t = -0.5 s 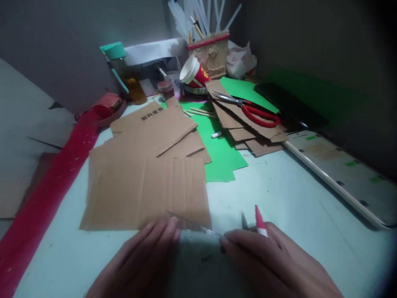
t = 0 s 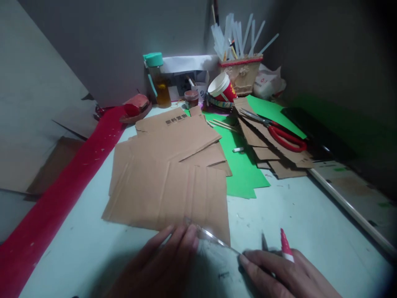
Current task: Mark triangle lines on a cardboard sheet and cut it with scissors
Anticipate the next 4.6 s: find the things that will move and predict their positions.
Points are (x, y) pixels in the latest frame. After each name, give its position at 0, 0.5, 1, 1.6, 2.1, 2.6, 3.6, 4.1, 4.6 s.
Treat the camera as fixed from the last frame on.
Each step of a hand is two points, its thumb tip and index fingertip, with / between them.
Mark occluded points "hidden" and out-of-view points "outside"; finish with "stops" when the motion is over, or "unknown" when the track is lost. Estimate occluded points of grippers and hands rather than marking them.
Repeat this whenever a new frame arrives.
clear plastic set square: (211, 252) (219, 259) (219, 260) (215, 250) (212, 253) (210, 256) (218, 255) (215, 256) (227, 293)
white marker with red tip: (308, 249) (340, 236) (275, 211) (231, 219) (231, 223) (247, 233) (369, 280) (270, 255) (289, 270)
left hand: (178, 267)/(195, 242) (178, 273)/(198, 245) (191, 270)/(209, 233) (181, 266)/(198, 233) (187, 260)/(205, 227) (180, 267)/(197, 244) (176, 271)/(207, 250) (175, 268)/(195, 247) (176, 232)/(187, 173)

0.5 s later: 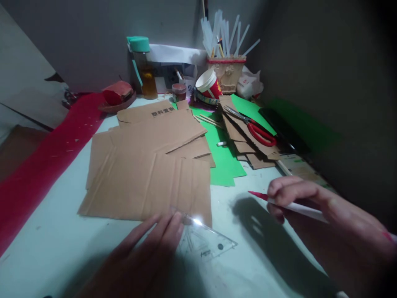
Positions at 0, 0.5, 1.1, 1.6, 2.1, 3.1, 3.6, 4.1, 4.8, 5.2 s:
creased rectangular cardboard sheet: (150, 189) (150, 189) (150, 189) (150, 189) (150, 189) (150, 189) (150, 189) (160, 188) (154, 197) (149, 191)
clear plastic set square: (202, 240) (202, 240) (199, 233) (196, 236) (194, 238) (201, 236) (198, 238) (208, 265) (207, 196) (197, 187)
white marker with red tip: (295, 207) (250, 191) (213, 202) (213, 205) (227, 212) (310, 236) (244, 230) (258, 238) (273, 209) (244, 191)
left hand: (163, 257)/(183, 231) (176, 253)/(193, 218) (166, 252)/(183, 220) (172, 245)/(190, 214) (165, 251)/(181, 229) (162, 256)/(192, 231) (160, 254)/(180, 232) (162, 220)/(173, 163) (147, 224)/(171, 171) (141, 194)/(176, 182)
right hand: (320, 197)/(285, 211) (210, 188)/(221, 198) (181, 199)/(185, 211) (181, 201)/(187, 214) (194, 207)/(200, 223) (255, 216)/(265, 235) (238, 281)/(210, 251) (239, 289)/(223, 241) (237, 202)/(228, 195) (237, 196)/(210, 186)

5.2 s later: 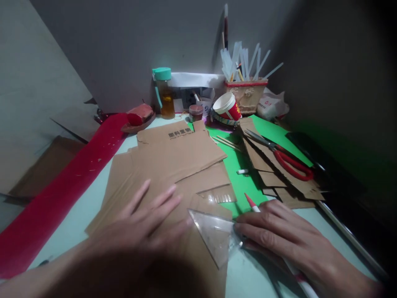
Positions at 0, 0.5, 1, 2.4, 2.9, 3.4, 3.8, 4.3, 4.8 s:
clear plastic set square: (216, 234) (216, 227) (218, 230) stops
white marker with red tip: (282, 255) (277, 242) (280, 247) (291, 256) (289, 263) (281, 259) (280, 254) (261, 220) (277, 252)
left hand: (152, 229)/(192, 221) (187, 255)/(203, 242) (196, 264)/(208, 245) (197, 270)/(211, 242) (200, 262)/(213, 241) (202, 263)/(213, 244) (202, 264)/(209, 243) (198, 260)/(207, 245) (204, 261)/(213, 242)
right hand: (274, 265)/(233, 233) (267, 257)/(233, 228) (266, 242)/(233, 227) (275, 227)/(244, 224) (269, 230)/(240, 221) (263, 236)/(236, 224) (276, 239)/(239, 223) (251, 293)/(238, 221) (243, 253)/(225, 219)

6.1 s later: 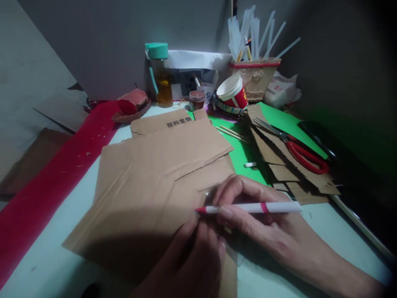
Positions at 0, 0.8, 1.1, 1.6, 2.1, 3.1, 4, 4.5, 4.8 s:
creased rectangular cardboard sheet: (156, 232) (156, 232) (156, 232) (156, 232) (156, 232) (160, 249) outside outside outside
clear plastic set square: (226, 233) (225, 234) (228, 231) (231, 230) (230, 231) (224, 253) outside (218, 292) (218, 294)
white marker with red tip: (249, 209) (272, 221) (295, 220) (309, 223) (378, 218) (297, 286) outside (292, 296) (290, 293)
left hand: (200, 267)/(217, 239) (211, 270)/(221, 244) (216, 274)/(224, 246) (219, 276)/(227, 247) (220, 271)/(226, 243) (169, 264)/(189, 203) outside/(206, 293) outside/(197, 286) outside/(196, 292)
right hand: (215, 202)/(225, 215) (234, 207)/(248, 225) (254, 206)/(267, 225) (264, 208)/(282, 229) (309, 195)/(304, 206) (274, 285)/(242, 265) outside unknown

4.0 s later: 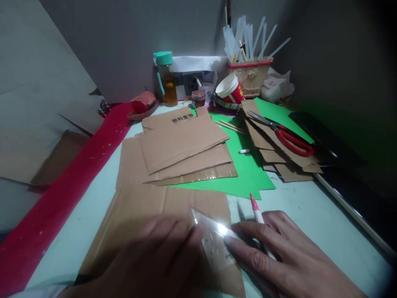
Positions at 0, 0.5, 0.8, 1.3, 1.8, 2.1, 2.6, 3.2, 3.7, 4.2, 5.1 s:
white marker with red tip: (264, 232) (263, 232) (262, 231) (260, 231) (294, 268) (292, 268) (295, 276) (294, 280) (279, 248) (293, 265) (225, 204)
left hand: (191, 264)/(201, 234) (185, 251)/(195, 232) (183, 253)/(194, 236) (178, 259)/(192, 238) (175, 256)/(196, 232) (177, 258)/(196, 233) (181, 254)/(202, 233) (181, 243)/(205, 219) (180, 259)/(192, 241) (186, 266)/(196, 239) (189, 251)/(199, 228)

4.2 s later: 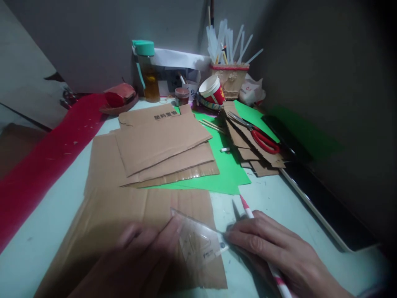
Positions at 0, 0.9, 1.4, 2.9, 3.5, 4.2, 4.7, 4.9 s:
clear plastic set square: (196, 238) (195, 242) (195, 243) (194, 238) (198, 242) (205, 252) (204, 257) (206, 254)
white marker with red tip: (266, 251) (210, 203) (211, 211) (289, 256) (261, 254) (253, 221) (252, 226) (253, 226)
left hand: (170, 270)/(180, 240) (173, 253)/(183, 228) (164, 260)/(173, 248) (147, 252)/(179, 228) (144, 259)/(177, 231) (138, 282)/(164, 251) outside/(175, 273) outside/(188, 262)
right hand: (242, 257)/(221, 240) (185, 195)/(196, 212) (186, 200)/(198, 220) (256, 232)/(273, 260) (244, 246)/(214, 237) (242, 242)/(212, 229) (248, 249)/(212, 236) (248, 243)/(211, 232)

